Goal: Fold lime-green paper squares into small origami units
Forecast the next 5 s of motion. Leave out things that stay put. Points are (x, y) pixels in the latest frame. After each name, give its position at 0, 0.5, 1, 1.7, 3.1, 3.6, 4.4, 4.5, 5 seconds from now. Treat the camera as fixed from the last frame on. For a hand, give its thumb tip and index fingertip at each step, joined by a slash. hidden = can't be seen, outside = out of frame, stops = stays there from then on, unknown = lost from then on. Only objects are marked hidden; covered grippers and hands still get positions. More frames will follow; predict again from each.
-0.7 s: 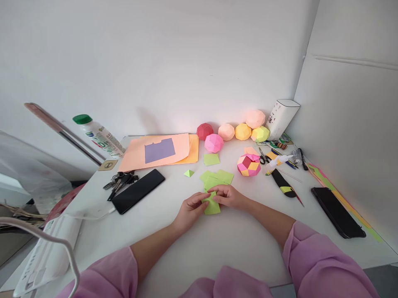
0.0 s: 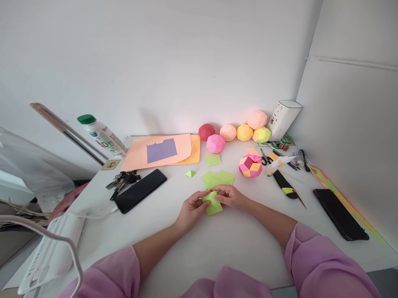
lime-green paper square: (213, 204) (211, 202) (209, 199) (215, 198) (209, 196) stops
left hand: (210, 202)/(210, 193) (210, 203)/(207, 189) (208, 200)/(205, 194) (203, 197)/(207, 208) (211, 201)/(211, 199) (211, 199)/(211, 202) stops
right hand: (215, 197)/(209, 192) (216, 198)/(219, 200) (214, 202)/(220, 204) (219, 194)/(215, 193) (215, 199)/(214, 201) (213, 198)/(214, 198) (213, 197)/(216, 197) stops

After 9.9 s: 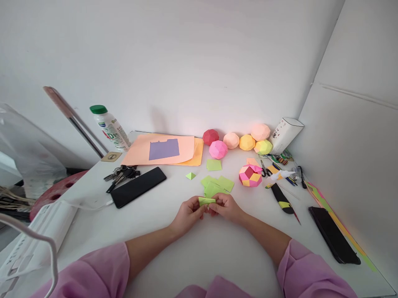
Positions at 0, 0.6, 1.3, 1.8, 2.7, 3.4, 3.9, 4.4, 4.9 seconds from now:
left hand: (208, 204)/(208, 204) (208, 205)/(207, 207) (209, 205)/(206, 212) (210, 206)/(206, 212) (211, 210)/(207, 214) (209, 205)/(203, 211) (205, 201)/(199, 208) (202, 199)/(198, 209) (204, 201)/(199, 212)
right hand: (210, 205)/(210, 205) (210, 205)/(210, 206) (211, 206)/(211, 206) (211, 206)/(211, 207) (211, 210)/(212, 211) (216, 205)/(218, 206) (216, 203)/(219, 204) (217, 200)/(218, 200) (215, 204)/(214, 193)

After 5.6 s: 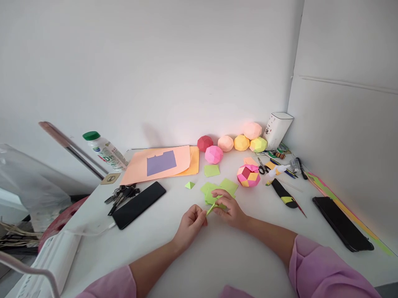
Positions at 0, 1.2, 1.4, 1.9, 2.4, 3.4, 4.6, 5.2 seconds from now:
lime-green paper square: (212, 208) (212, 216) (211, 214) (211, 212) (209, 213) (210, 214) stops
left hand: (205, 210)/(201, 219) (207, 216)/(214, 206) (206, 216)/(214, 205) (207, 217)/(213, 204) (209, 216)/(215, 208) (210, 216)/(213, 213) (209, 212)/(208, 210) (210, 213)/(209, 211)
right hand: (216, 209)/(217, 210) (213, 212)/(219, 215) (214, 212)/(217, 214) (214, 213)/(216, 214) (214, 212)/(216, 211) (215, 212)/(215, 211) (213, 212)/(210, 214) (212, 213)/(212, 218)

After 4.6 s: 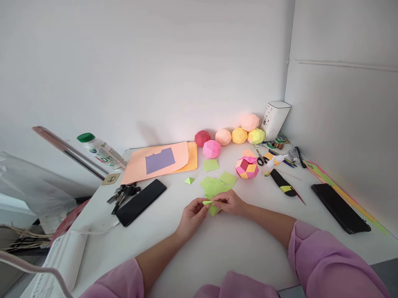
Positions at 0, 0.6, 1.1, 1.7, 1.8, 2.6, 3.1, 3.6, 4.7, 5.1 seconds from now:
left hand: (209, 204)/(209, 202) (210, 206)/(209, 203) (210, 205)/(210, 204) (209, 206)/(208, 205) (209, 206)/(208, 205) (208, 205)/(206, 209) (205, 203)/(204, 207) (208, 205)/(206, 209) (211, 208)/(208, 213) (204, 203)/(202, 208)
right hand: (213, 204)/(210, 207) (212, 205)/(213, 210) (212, 205)/(212, 208) (213, 205)/(209, 205) (213, 205)/(209, 206) (213, 207)/(210, 208) (213, 206)/(210, 206) (213, 207)/(212, 210) (217, 208)/(216, 212) (218, 203)/(219, 204)

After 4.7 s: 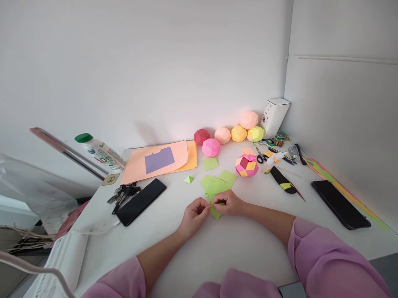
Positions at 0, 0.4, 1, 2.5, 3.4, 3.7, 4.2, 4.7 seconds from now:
lime-green paper square: (215, 212) (211, 207) (212, 205) (211, 207) (209, 202) stops
left hand: (211, 207)/(208, 211) (204, 202)/(202, 206) (201, 197)/(202, 202) (205, 203)/(204, 203) (207, 205)/(210, 196) (208, 204)/(212, 200) (209, 205)/(213, 205) (209, 205)/(212, 209)
right hand: (217, 207)/(216, 210) (218, 201)/(219, 202) (216, 198)/(216, 201) (214, 202)/(210, 195) (214, 203)/(215, 201) (214, 203)/(217, 196) (214, 202)/(214, 198) (214, 201)/(215, 199)

